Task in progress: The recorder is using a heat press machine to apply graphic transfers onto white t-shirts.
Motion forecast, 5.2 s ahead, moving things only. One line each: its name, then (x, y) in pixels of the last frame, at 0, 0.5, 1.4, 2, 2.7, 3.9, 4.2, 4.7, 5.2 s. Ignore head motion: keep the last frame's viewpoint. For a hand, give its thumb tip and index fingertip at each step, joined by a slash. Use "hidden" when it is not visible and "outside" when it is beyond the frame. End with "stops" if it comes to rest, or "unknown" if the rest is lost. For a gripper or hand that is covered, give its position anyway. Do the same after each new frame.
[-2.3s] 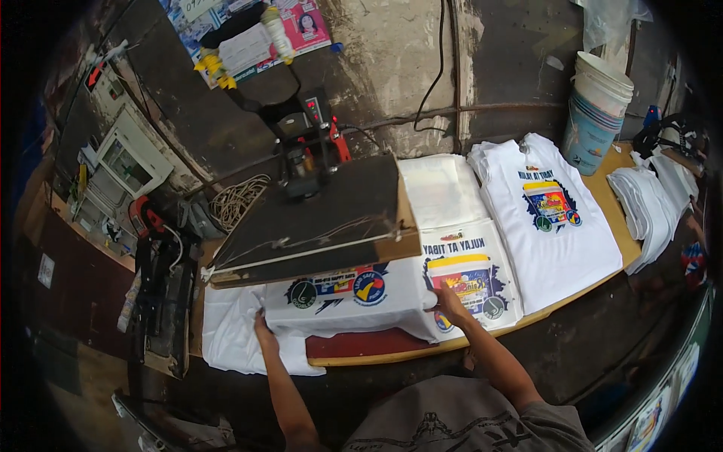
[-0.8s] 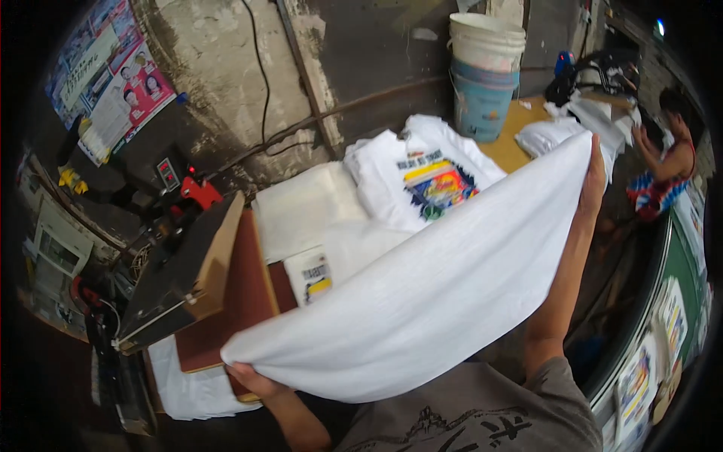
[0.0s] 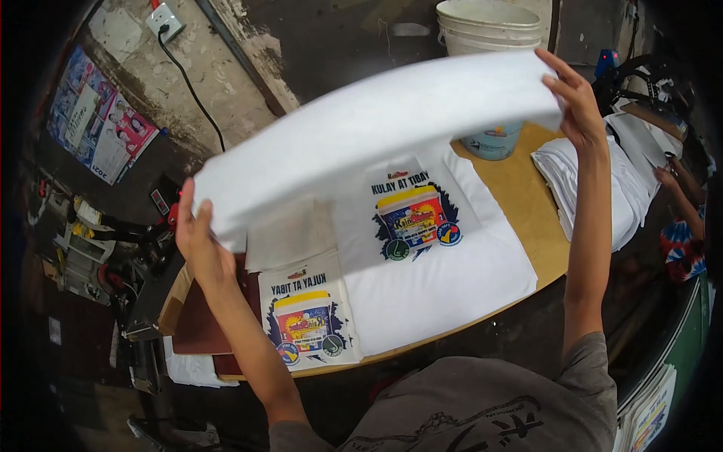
white printed t-shirt panel: (373, 130) (418, 208) (420, 249) (421, 247) (414, 236) stops
left hand: (214, 202)/(198, 180) (336, 277)/(321, 257) (352, 337)/(345, 314) (364, 347)/(356, 324) (389, 179)/(387, 160) (388, 356)/(379, 339) (317, 439)/(312, 427) outside outside
right hand: (542, 81)/(534, 56) (512, 211)/(510, 188) (524, 265)/(522, 250) (510, 273)/(515, 249) (470, 291)/(472, 272) (477, 272)/(477, 253) (394, 325)/(385, 311) (334, 355)/(318, 337) (353, 348)/(335, 326)

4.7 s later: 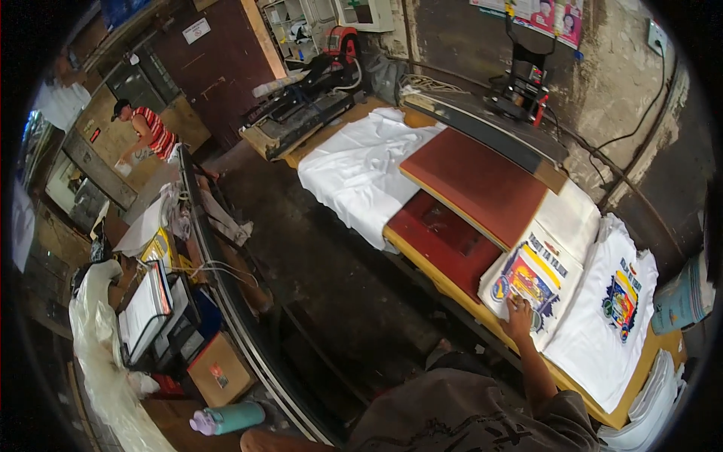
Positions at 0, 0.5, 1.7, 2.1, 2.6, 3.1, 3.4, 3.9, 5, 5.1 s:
plain white t-shirt panel: (361, 169) (361, 169) (364, 151) (382, 165) (365, 159) (354, 167) (354, 168) (373, 188) (394, 291) (398, 289)
left hand: (296, 450)/(301, 445) (244, 338)/(257, 343) (383, 154)/(386, 149) (361, 122)/(366, 125) (353, 188)/(364, 192) (357, 166)/(368, 162) (365, 186)/(375, 172) (352, 215)/(358, 220) (412, 269)/(417, 277) (406, 248)/(413, 265)
right hand: (505, 326)/(515, 303) (513, 334)/(526, 308) (402, 340)/(414, 330) (397, 326)/(409, 319) (384, 195)/(389, 197) (371, 168)/(367, 170) (373, 154)/(370, 159) (386, 157)/(385, 158) (415, 277)/(425, 279) (417, 284)/(422, 293)

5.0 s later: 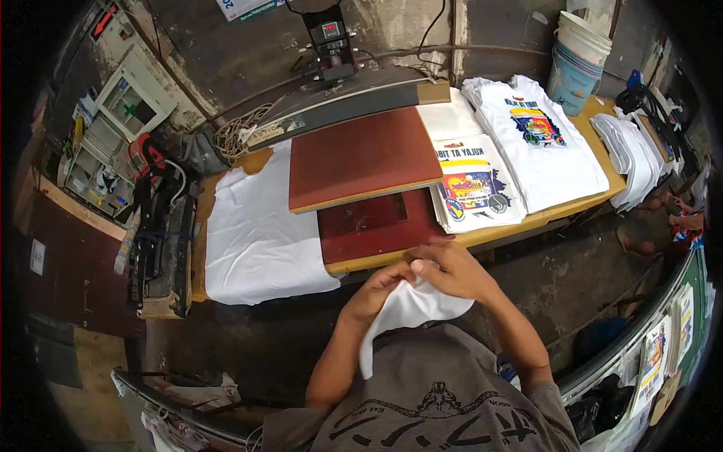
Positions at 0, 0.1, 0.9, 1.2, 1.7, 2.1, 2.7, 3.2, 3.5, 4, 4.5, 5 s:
plain white t-shirt panel: (409, 307) (411, 303) (397, 296) (404, 283) (377, 261) (358, 210) (383, 255) (361, 193) (374, 204) (387, 260) (391, 279) (388, 246)
left hand: (404, 277)/(412, 278) (381, 269)/(398, 274) (394, 279)/(395, 284) (376, 282)/(374, 279) (281, 287)/(281, 274) (255, 209)/(276, 208) (246, 259)/(237, 236) (258, 213)/(256, 194) (285, 234)/(285, 215) (306, 301)/(306, 294) (273, 276)/(266, 262) (285, 284)/(264, 248)
right hand: (413, 280)/(418, 272) (419, 282)/(428, 283) (428, 285)/(429, 273) (460, 253)/(456, 243) (498, 229)/(490, 216) (461, 142)/(444, 154) (519, 190)/(511, 176) (478, 153)/(474, 143) (468, 193)/(460, 181) (473, 258)/(470, 253) (506, 217)/(504, 206) (498, 232)/(492, 192)

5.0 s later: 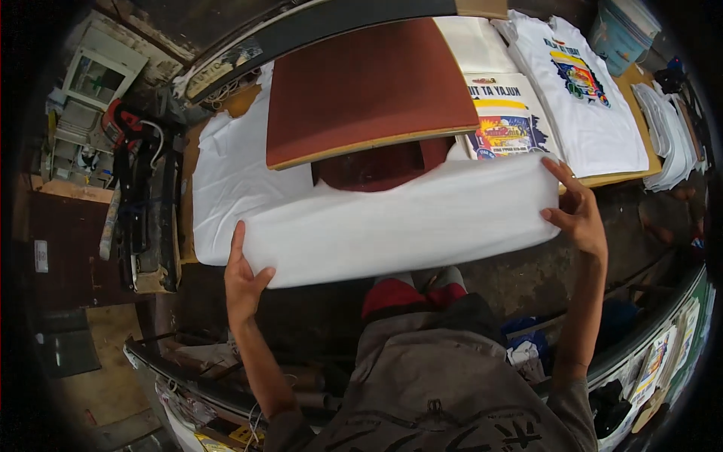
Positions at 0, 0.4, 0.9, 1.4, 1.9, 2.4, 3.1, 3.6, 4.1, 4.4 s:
plain white t-shirt panel: (401, 226) (384, 153) (377, 131) (366, 115) (375, 118) (373, 127) (352, 128) (361, 125) (387, 119) (358, 140)
left hand: (268, 270)/(240, 224) (239, 81)/(240, 80) (241, 121)/(247, 119) (257, 173)/(263, 161) (250, 178)/(243, 153) (254, 185)/(247, 162) (274, 150)/(279, 148) (270, 137)/(267, 117) (262, 144)/(260, 119) (244, 168)/(235, 153)
right hand: (546, 217)/(545, 161) outside (472, 33)/(472, 30) (488, 118)/(480, 110) (514, 118)/(511, 108) (513, 130)/(509, 121) (509, 136)/(506, 132) (495, 96)/(486, 98) (489, 108)/(481, 84) (468, 135)/(475, 127)

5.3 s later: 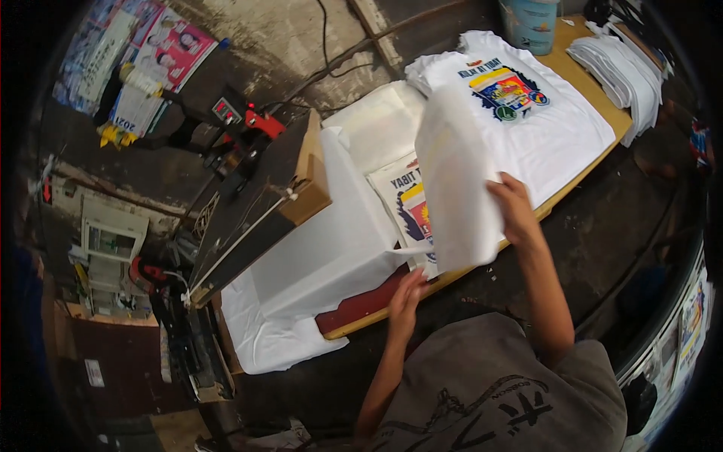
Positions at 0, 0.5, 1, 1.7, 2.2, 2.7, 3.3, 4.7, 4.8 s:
graphic transfer sheet: (458, 181) (508, 268) (326, 266) (308, 247) (305, 258) (304, 259) (307, 256) (253, 302) (253, 302)
black heat press lid with handle: (258, 203) (258, 203) (258, 203) (258, 203) (258, 203) (258, 203) (258, 203) (276, 190) (287, 192)
left hand: (419, 288)/(419, 270) (427, 230)/(424, 203) (282, 280)/(275, 259) (283, 267)/(271, 248) (322, 309)/(300, 292) (321, 307)/(301, 291) (311, 309)/(291, 295) (330, 398)/(322, 392) (344, 420)/(335, 416)
right hand: (490, 184)/(483, 180) (609, 246)/(602, 244) (394, 245)/(396, 219) (362, 219)/(353, 198) (361, 283)/(355, 259) (357, 275)/(356, 249) (377, 270)/(374, 245) (132, 158)/(129, 145) (106, 102)/(116, 88)

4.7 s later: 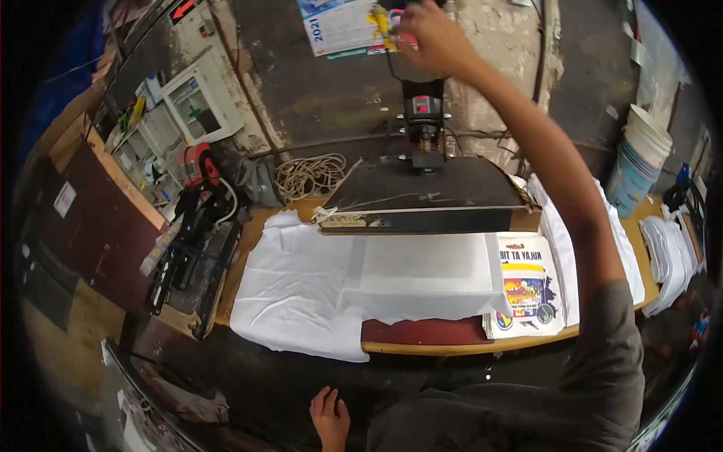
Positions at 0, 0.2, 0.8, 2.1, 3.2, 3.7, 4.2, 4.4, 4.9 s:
black heat press lid with handle: (427, 194) (407, 203) (411, 237) (423, 236) (388, 229) (394, 234) (397, 240) (389, 238) (385, 233)
left hand: (339, 404)/(334, 395) (340, 432)/(332, 425) (347, 323)/(351, 312) (430, 231)/(436, 226) (364, 215)/(363, 218) (362, 218)/(361, 221) (362, 223)/(363, 226) (357, 214)/(358, 218) (354, 215)/(357, 219)
right hand: (395, 63)/(400, 53) outside/(371, 1) (423, 230)/(431, 219) (410, 246)/(416, 241) (563, 365)/(561, 363) (564, 308)/(568, 300) unknown

